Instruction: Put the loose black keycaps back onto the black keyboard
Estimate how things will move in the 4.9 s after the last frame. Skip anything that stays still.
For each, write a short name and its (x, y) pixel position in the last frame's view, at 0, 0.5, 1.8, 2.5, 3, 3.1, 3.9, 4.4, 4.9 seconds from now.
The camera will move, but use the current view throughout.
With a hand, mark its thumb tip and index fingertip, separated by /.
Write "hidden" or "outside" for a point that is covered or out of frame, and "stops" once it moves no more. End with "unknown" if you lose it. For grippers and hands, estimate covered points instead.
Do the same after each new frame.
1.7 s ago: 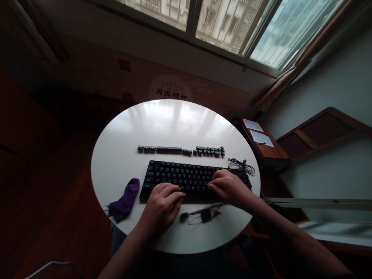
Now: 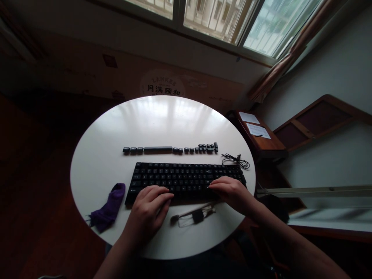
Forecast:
small black arrow keycap: (201, 146) (201, 146) (201, 144) (209, 143) (225, 185) (224, 186) hidden hidden hidden
small black numpad keycap: (204, 146) (204, 146) (204, 146) (204, 146) (204, 146) (204, 146) (204, 146) (203, 144) (218, 138)
right hand: (215, 190)/(209, 190) (215, 189)/(207, 190) (203, 144)/(201, 144) (211, 147)/(209, 146) (227, 187)/(224, 185) (226, 187)/(223, 185) (208, 144)/(205, 145) (205, 143)/(202, 145) (221, 142)/(218, 142)

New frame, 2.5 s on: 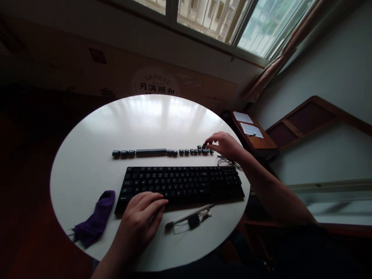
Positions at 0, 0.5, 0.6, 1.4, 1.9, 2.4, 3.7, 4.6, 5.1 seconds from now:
small black arrow keycap: (205, 145) (222, 188) (220, 189) hidden hidden hidden hidden hidden hidden
small black numpad keycap: (200, 147) (200, 147) (200, 147) (200, 147) (199, 146) (214, 140) (230, 186) hidden hidden
right hand: (207, 149)/(205, 148) (223, 189)/(220, 188) (223, 190)/(219, 188) (203, 146)/(200, 146) (200, 145)/(197, 146) (217, 144)/(214, 144) (234, 190)/(233, 195) (226, 161)/(222, 160) (205, 146)/(203, 145)

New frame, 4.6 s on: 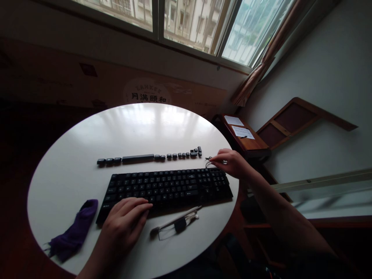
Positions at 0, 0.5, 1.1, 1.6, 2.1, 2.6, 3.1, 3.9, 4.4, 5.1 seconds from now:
small black numpad keycap: (192, 150) (192, 151) (204, 151) (223, 186) (222, 187) (222, 187) (222, 187) (224, 187) (220, 186) hidden
right hand: (211, 163)/(209, 163) (193, 151)/(192, 150) (205, 153)/(203, 153) (225, 189)/(223, 189) (223, 188)/(220, 189) (223, 189)/(222, 190) (223, 189)/(220, 189) (226, 188)/(223, 186) (223, 190)/(219, 188) (199, 149)/(196, 148)

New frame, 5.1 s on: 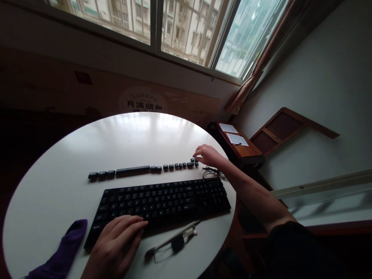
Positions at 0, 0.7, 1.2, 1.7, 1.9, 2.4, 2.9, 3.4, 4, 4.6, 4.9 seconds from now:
small black numpad keycap: (193, 159) (203, 157) (226, 196) (224, 195) (224, 195) hidden hidden hidden hidden hidden hidden
tall black Enter keycap: (197, 159) (197, 159) (197, 159) (197, 159) (197, 159) (197, 159) (197, 160) (226, 173) (230, 198) (227, 199) hidden
right hand: (196, 158)/(194, 158) (205, 161)/(203, 160) (227, 200)/(224, 198) (228, 199)/(226, 202) (228, 199)/(228, 202) (223, 191)/(224, 194) (195, 159)/(198, 159) (226, 175)/(227, 174) (230, 198)/(230, 198) (231, 204)/(227, 202) (231, 213)/(228, 203)

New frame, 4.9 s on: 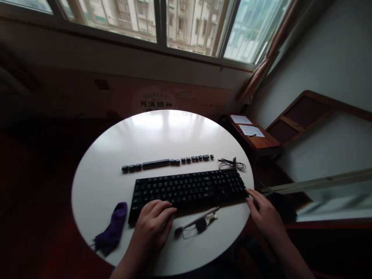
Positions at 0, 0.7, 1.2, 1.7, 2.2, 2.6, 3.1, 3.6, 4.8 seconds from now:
black Ctrl keycap: (125, 168) (123, 172) (129, 219) (131, 222) hidden hidden hidden hidden hidden
black Windows keycap: (132, 167) (132, 167) (132, 167) (132, 167) (132, 174) (136, 169) (207, 197) (165, 212) (136, 220)
left hand: (169, 216)/(175, 213) (125, 172)/(126, 170) (126, 222)/(135, 212) (126, 227)/(135, 216) (122, 229)/(131, 217) (124, 228)/(133, 216) (126, 229)/(135, 217) (126, 227)/(134, 219) (126, 228)/(136, 216)
right hand: (248, 200)/(245, 191) (254, 204)/(255, 192) (246, 198)/(245, 195) (210, 185)/(204, 184) (133, 172)/(130, 171) (133, 174)/(133, 173) (208, 202)/(209, 197) (166, 218)/(168, 216) (138, 223)/(142, 220)

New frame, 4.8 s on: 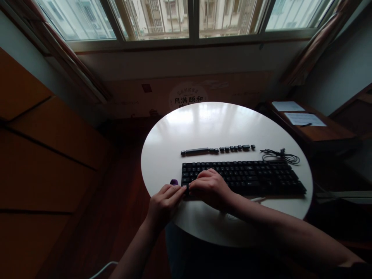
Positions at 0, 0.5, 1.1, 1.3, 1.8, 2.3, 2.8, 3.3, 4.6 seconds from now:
black Windows keycap: (188, 189) (190, 191) (199, 183) (198, 186) (195, 188) (191, 192) (191, 193) hidden hidden
black Alt keycap: (183, 153) (183, 153) (183, 153) (183, 153) (183, 153) (183, 153) (183, 153) (183, 153) (175, 144)
left hand: (181, 194)/(188, 187) (180, 194)/(187, 188) (180, 191)/(182, 185) (181, 191)/(182, 185) (183, 194)/(187, 187) (183, 197)/(185, 187) (165, 173)/(165, 164) (181, 152)/(183, 147) (178, 148)/(177, 145)
right hand: (190, 192)/(192, 190) (191, 192)/(194, 193) (201, 185)/(201, 183) (201, 188)/(200, 186) (197, 190)/(196, 188) (192, 193)/(192, 194) (194, 192)/(197, 198) (193, 191)/(194, 196) (199, 192)/(194, 191)

